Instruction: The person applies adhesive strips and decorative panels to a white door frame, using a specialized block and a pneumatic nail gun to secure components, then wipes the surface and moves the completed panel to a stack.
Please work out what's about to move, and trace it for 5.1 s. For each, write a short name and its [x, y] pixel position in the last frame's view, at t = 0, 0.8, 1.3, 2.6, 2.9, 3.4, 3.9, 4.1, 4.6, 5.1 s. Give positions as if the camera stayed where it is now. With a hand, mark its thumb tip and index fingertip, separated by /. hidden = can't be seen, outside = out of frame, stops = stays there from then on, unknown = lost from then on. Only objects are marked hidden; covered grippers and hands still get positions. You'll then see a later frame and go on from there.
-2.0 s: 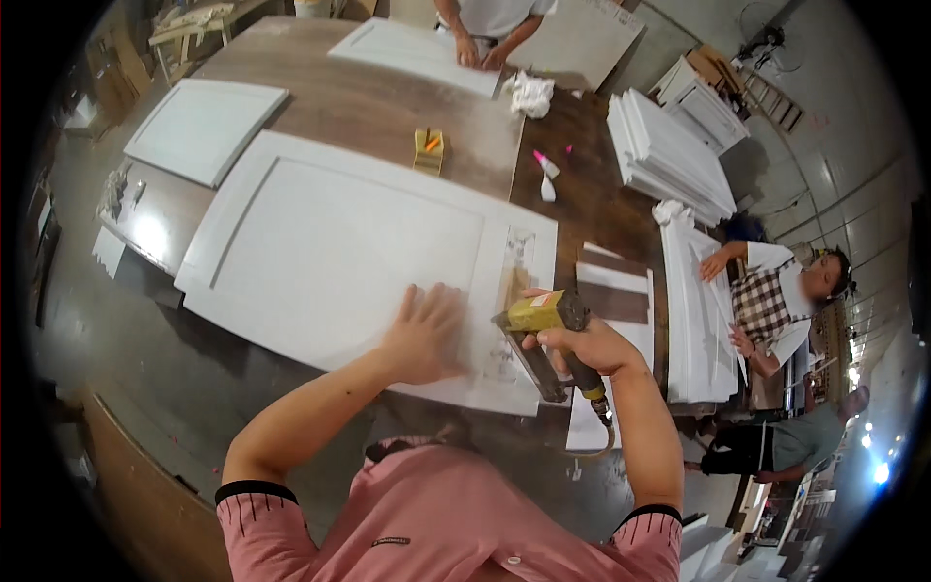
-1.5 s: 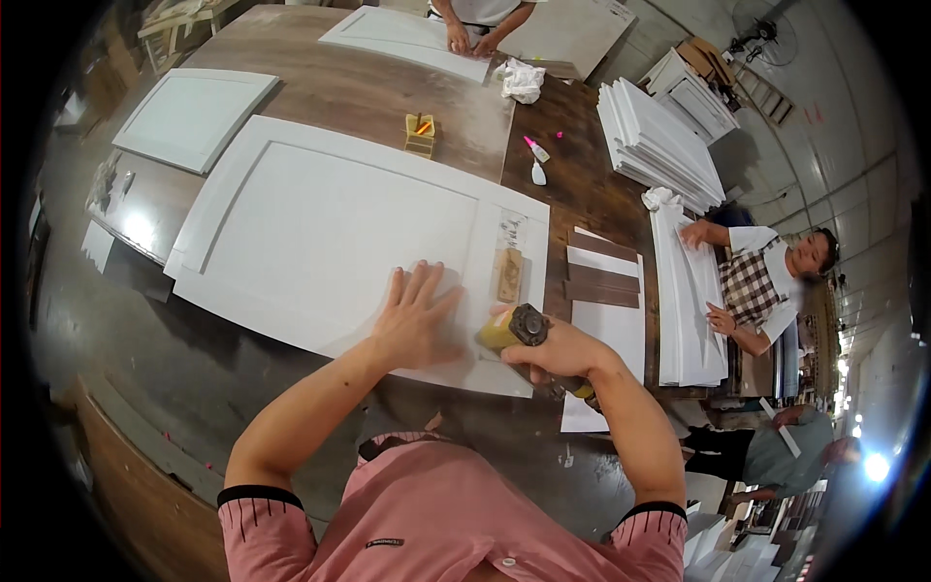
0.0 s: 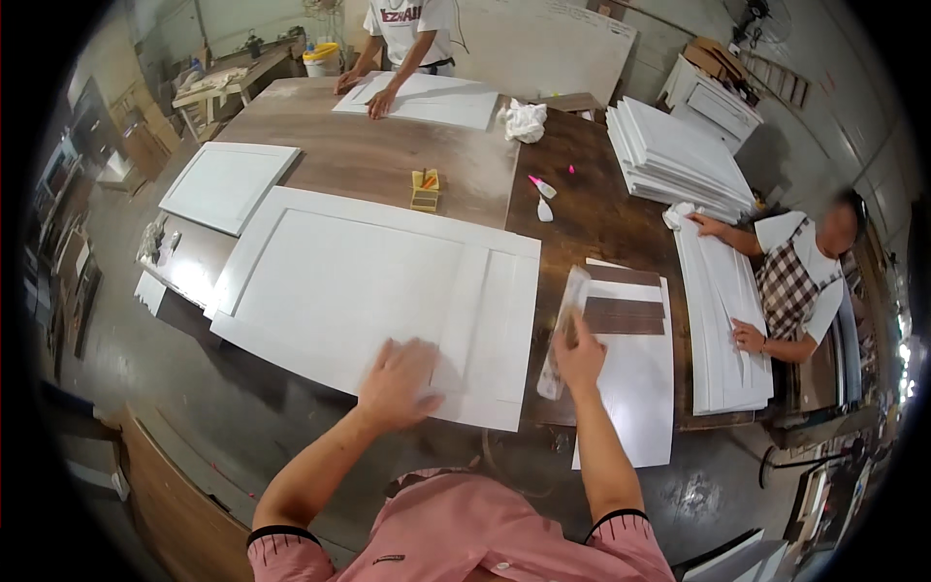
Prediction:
white door panel: [372, 303] [383, 214] [435, 280] outside outside outside outside stops
clear jig with wooden block handle: [564, 332] [539, 350] stops
left hand: [434, 395]/[436, 356] [326, 271]/[297, 264] [325, 339]/[353, 332] outside outside outside [414, 574]/[389, 576] [384, 511]/[356, 497] [341, 386]/[326, 354] [391, 511]/[379, 506]
right hand: [554, 337]/[570, 312] [538, 279]/[535, 267] [671, 335]/[658, 323] outside outside [485, 556]/[484, 551] [468, 455]/[463, 445] [467, 401]/[474, 378] [474, 367]/[483, 342] [362, 326]/[368, 296]

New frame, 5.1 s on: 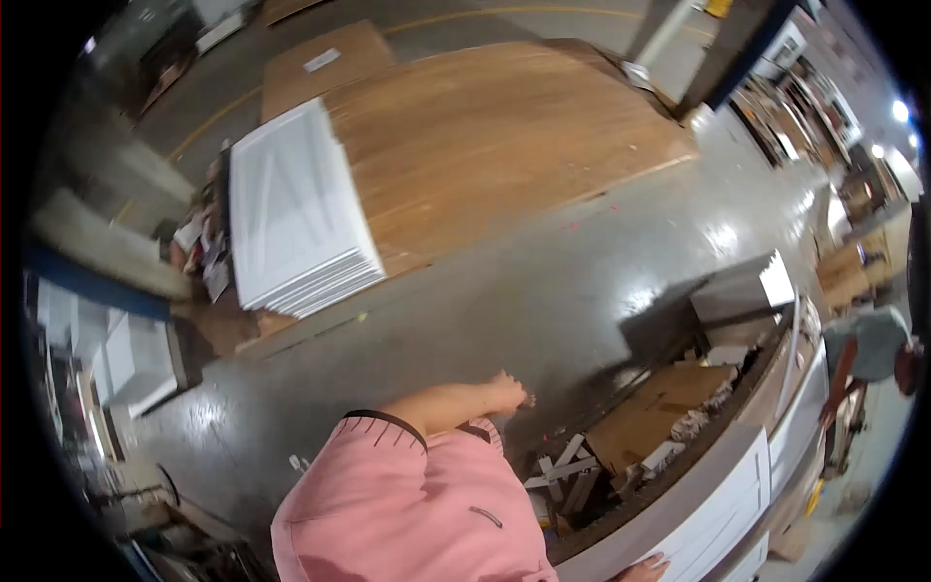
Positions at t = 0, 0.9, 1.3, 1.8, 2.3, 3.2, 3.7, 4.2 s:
white door panel: [291, 208] [266, 200] [265, 195] [281, 195] hidden hidden hidden hidden
white door panel: [716, 527] [716, 527] [716, 527] [716, 527] [703, 544] [722, 573] [646, 529] [666, 550]
left hand: [510, 412]/[519, 401] [335, 275]/[340, 250] [331, 277]/[338, 252] [425, 368]/[434, 348] [670, 492]/[705, 498] [812, 469]/[812, 457] [762, 465]/[773, 458] [630, 562]/[644, 573]
right hand: [663, 548]/[670, 555] [603, 559]/[629, 573] [582, 574]/outside [573, 575]/outside outside outside outside outside

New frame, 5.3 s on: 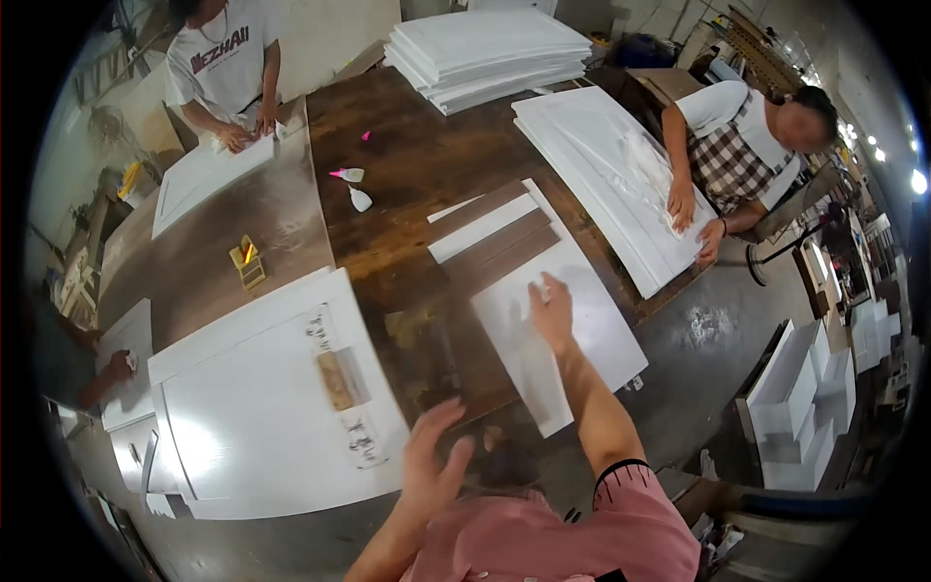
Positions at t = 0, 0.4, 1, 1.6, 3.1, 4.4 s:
clear jig with wooden block handle: [340, 381] [340, 381] [340, 381] [340, 381] [355, 395] [353, 382]
brown-backed white strip: [506, 260] [506, 261] [591, 350] [378, 442] [329, 428] [330, 426]
brown-backed white strip: [498, 243] [495, 245] [558, 316] stops
left hand: [462, 434]/[454, 406] [474, 290]/[451, 288] [519, 393]/[528, 394] [393, 466]/[385, 434] [349, 437]/[326, 410] [332, 430]/[313, 393]
right hand: [529, 287]/[541, 272] [547, 234]/[553, 235] [640, 289]/[614, 285] [389, 332]/[370, 317] [348, 397]/[340, 367] [363, 366]/[380, 327]

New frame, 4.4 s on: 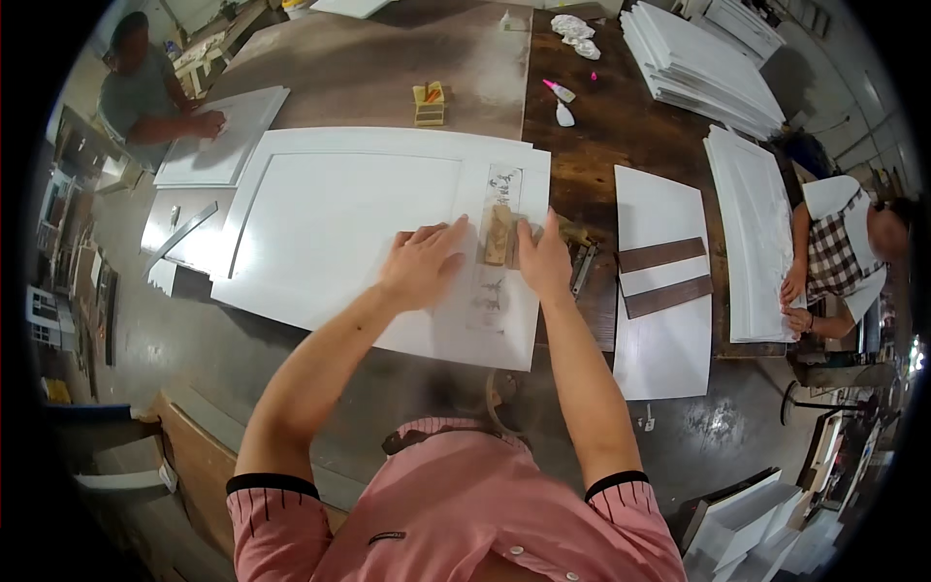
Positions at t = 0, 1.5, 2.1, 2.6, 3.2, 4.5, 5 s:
left hand: [457, 264]/[463, 222] [441, 386]/[478, 359] [424, 374]/[457, 343] [407, 352]/[422, 334] [448, 330]/[475, 262] [449, 273]/[463, 239] [447, 272]/[460, 237]
right hand: [523, 227]/[551, 207] [526, 308]/[532, 288] [525, 302]/[535, 284] [527, 303]/[539, 286] [534, 305]/[543, 286] [469, 339]/[460, 328] [458, 328]/[446, 303]

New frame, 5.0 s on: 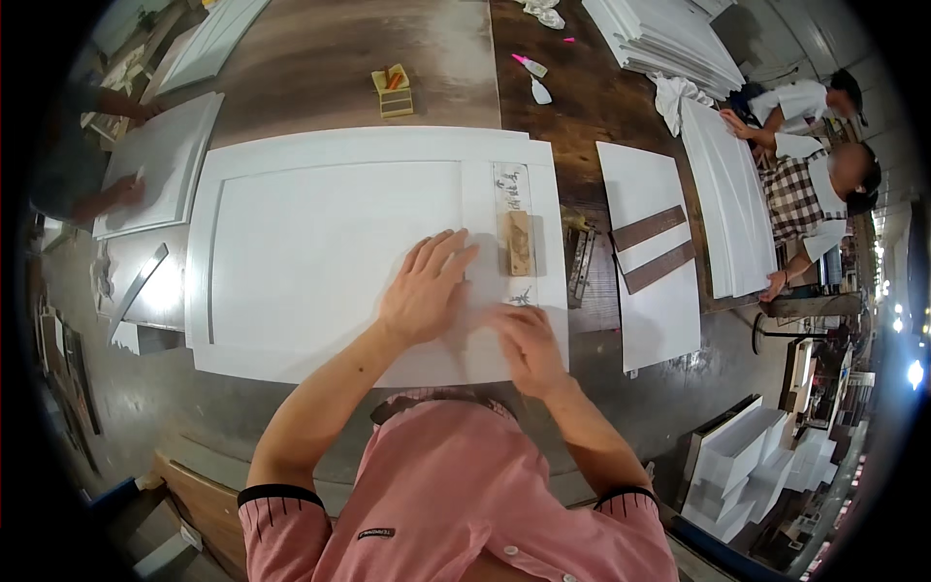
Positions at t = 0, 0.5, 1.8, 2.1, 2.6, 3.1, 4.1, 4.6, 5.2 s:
yellow pneumatic nail gun: [576, 244] [576, 244] [576, 239] [564, 233] [622, 244] [527, 168] [553, 318] [536, 331] [533, 332]
right hand: [490, 347]/[473, 324] [510, 370]/[493, 348] [563, 263]/[573, 251] [549, 241]/[555, 216] [635, 227]/[627, 207] [506, 165]/[500, 154] [541, 343]/[529, 295] [523, 360]/[507, 305] [520, 362]/[507, 307]

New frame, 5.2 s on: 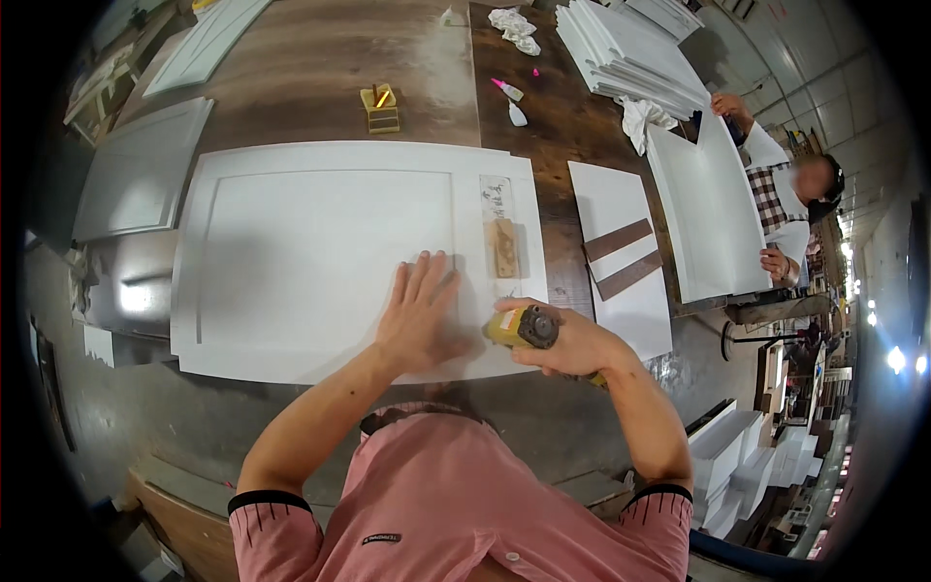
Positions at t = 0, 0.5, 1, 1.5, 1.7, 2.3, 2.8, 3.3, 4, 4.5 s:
white door panel: [352, 262] [352, 262] [352, 262] [352, 262] [352, 262] [341, 217] [417, 123] [328, 338] [485, 544] outside
yellow pneumatic nail gun: [524, 330] [558, 301] [550, 296] hidden hidden hidden hidden hidden hidden hidden
clear jig with wooden block handle: [503, 249] [503, 249] [503, 249] [549, 231] [573, 244] [538, 313] hidden hidden hidden hidden
right hand: [517, 355]/[500, 307] [551, 317]/[550, 267] [537, 250]/[546, 235] [548, 245]/[562, 214] [564, 247]/[579, 223] [570, 263]/[585, 224] [646, 182]/[635, 166] [527, 238]/[515, 207] [469, 575]/[474, 564] outside

